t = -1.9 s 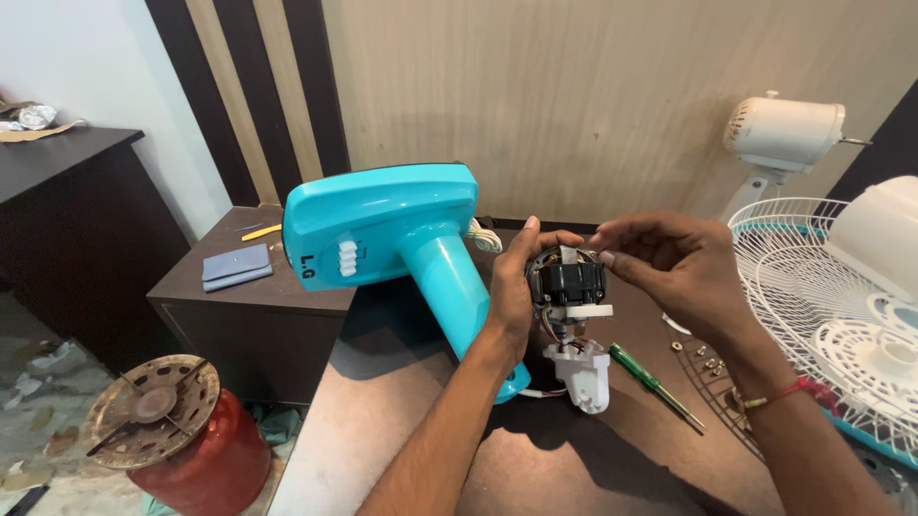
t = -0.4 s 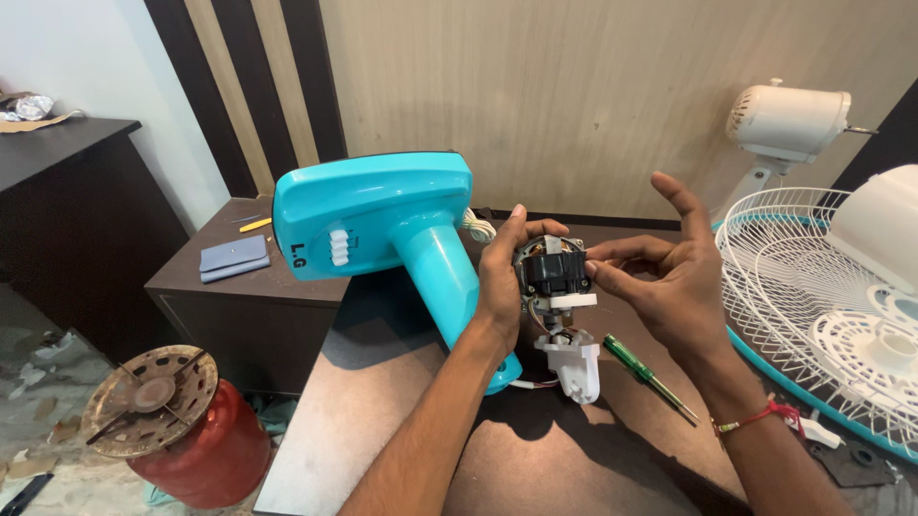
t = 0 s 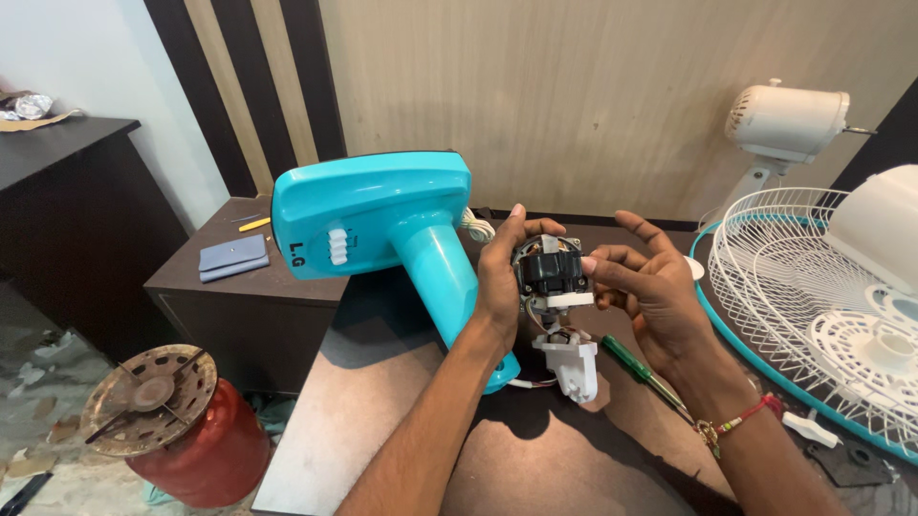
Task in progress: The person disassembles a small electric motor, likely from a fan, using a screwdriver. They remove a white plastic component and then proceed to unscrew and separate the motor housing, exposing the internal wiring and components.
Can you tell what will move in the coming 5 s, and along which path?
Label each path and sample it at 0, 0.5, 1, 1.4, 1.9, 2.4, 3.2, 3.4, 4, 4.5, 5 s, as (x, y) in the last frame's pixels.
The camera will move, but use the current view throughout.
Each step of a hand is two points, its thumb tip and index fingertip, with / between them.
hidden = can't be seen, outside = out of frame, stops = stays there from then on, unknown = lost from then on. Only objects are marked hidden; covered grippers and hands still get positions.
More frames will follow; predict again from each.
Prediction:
green-handled screwdriver: (638, 370) (638, 370) (638, 370) (638, 370) (638, 370) (638, 370) (629, 291) (645, 240) (662, 247) (653, 255) (645, 260)
right hand: (591, 269)/(622, 217) (587, 266)/(621, 202) (589, 266)/(637, 190) (588, 269)/(624, 203) (589, 271)/(638, 188) (606, 265)/(633, 207) (630, 297)/(623, 298) (649, 244)/(636, 224) (631, 257)/(699, 213) (625, 261)/(691, 236) (619, 263)/(682, 242)

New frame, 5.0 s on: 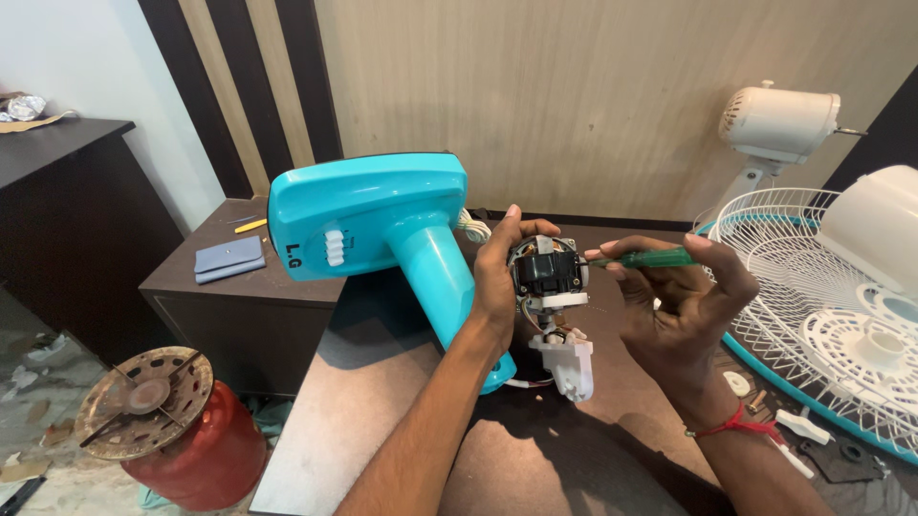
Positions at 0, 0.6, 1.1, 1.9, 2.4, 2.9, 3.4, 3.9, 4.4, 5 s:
green-handled screwdriver: (643, 259) (632, 260) (628, 253) (633, 256) (625, 251) stops
right hand: (617, 263)/(680, 242) (606, 269)/(661, 238) (608, 269)/(665, 225) (610, 266)/(681, 247) (609, 265)/(671, 238) (610, 260)/(661, 226) (613, 259)/(662, 222) (600, 262)/(658, 228) stops

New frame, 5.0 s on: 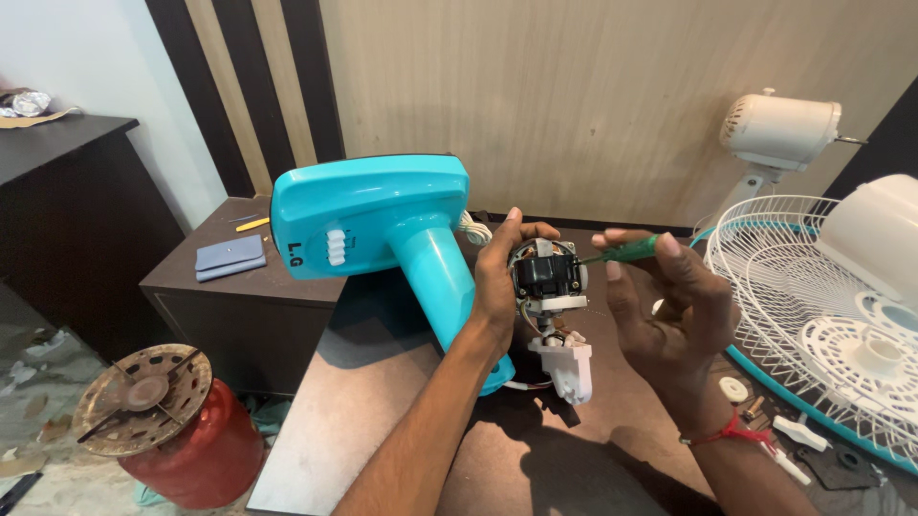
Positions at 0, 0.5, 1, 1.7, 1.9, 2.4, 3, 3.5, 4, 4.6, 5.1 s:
green-handled screwdriver: (624, 252) (613, 256) (626, 247) (621, 250) (616, 249) (626, 248) (626, 246) (660, 279) (602, 289) (593, 286) (588, 286)
left hand: (513, 213)/(554, 238) (519, 216)/(561, 241) (516, 213)/(558, 238) (516, 213)/(560, 238) (516, 212)/(558, 237) (513, 211)/(558, 238) (513, 213)/(557, 239) (527, 222)/(570, 236) (541, 245)/(574, 235) stops
right hand: (612, 267)/(662, 238) (588, 261)/(642, 237) (616, 253)/(672, 230) (596, 260)/(657, 225) (610, 260)/(657, 229) (602, 263)/(671, 229) (606, 261)/(668, 230) (621, 275)/(723, 271) (583, 296)/(641, 268) (585, 297)/(626, 265) (572, 296)/(624, 269)

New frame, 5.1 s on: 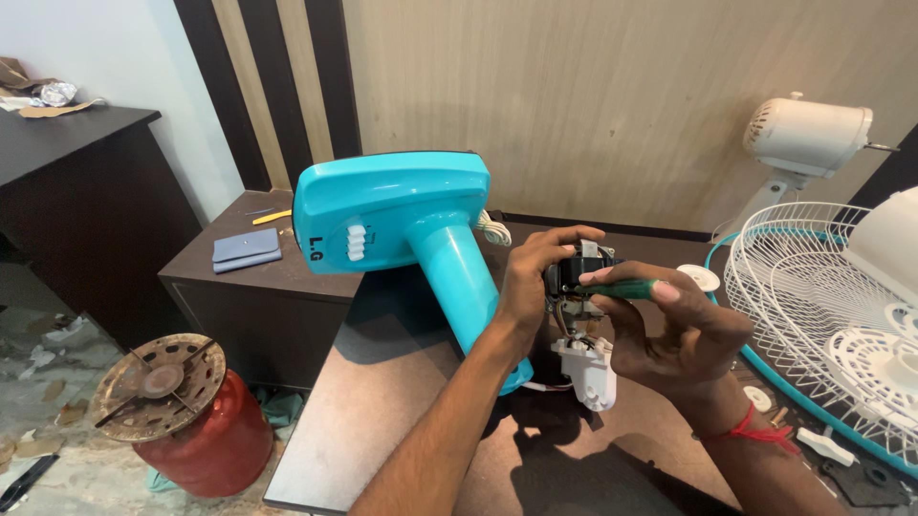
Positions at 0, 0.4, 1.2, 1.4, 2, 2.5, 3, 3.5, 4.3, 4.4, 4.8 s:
green-handled screwdriver: (617, 290) (617, 288) (608, 281) (601, 283) (597, 285) (602, 279) (596, 281) (598, 279) (595, 283) (598, 283) (606, 288)
right hand: (598, 299)/(658, 273) (594, 298)/(657, 273) (584, 300)/(647, 262) (574, 307)/(641, 269) (577, 306)/(634, 272) (581, 296)/(638, 261) stops

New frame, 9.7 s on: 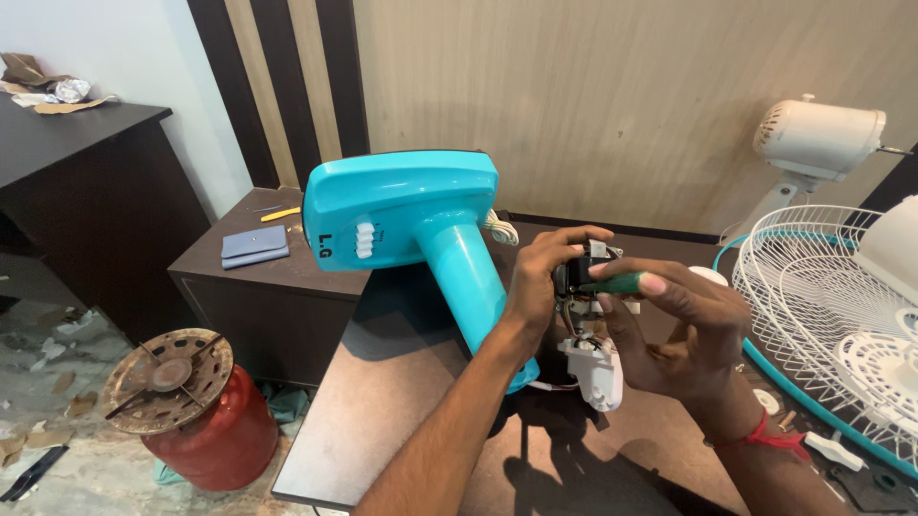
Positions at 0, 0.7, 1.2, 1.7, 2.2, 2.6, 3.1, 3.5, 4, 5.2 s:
right hand: (598, 301)/(647, 267) (590, 298)/(644, 263) (591, 295)/(636, 263) (589, 301)/(640, 263) (585, 299)/(628, 271) (583, 295)/(636, 264) (577, 300)/(630, 264) (583, 298)/(632, 264) (598, 295)/(644, 257) (610, 289)/(654, 259)

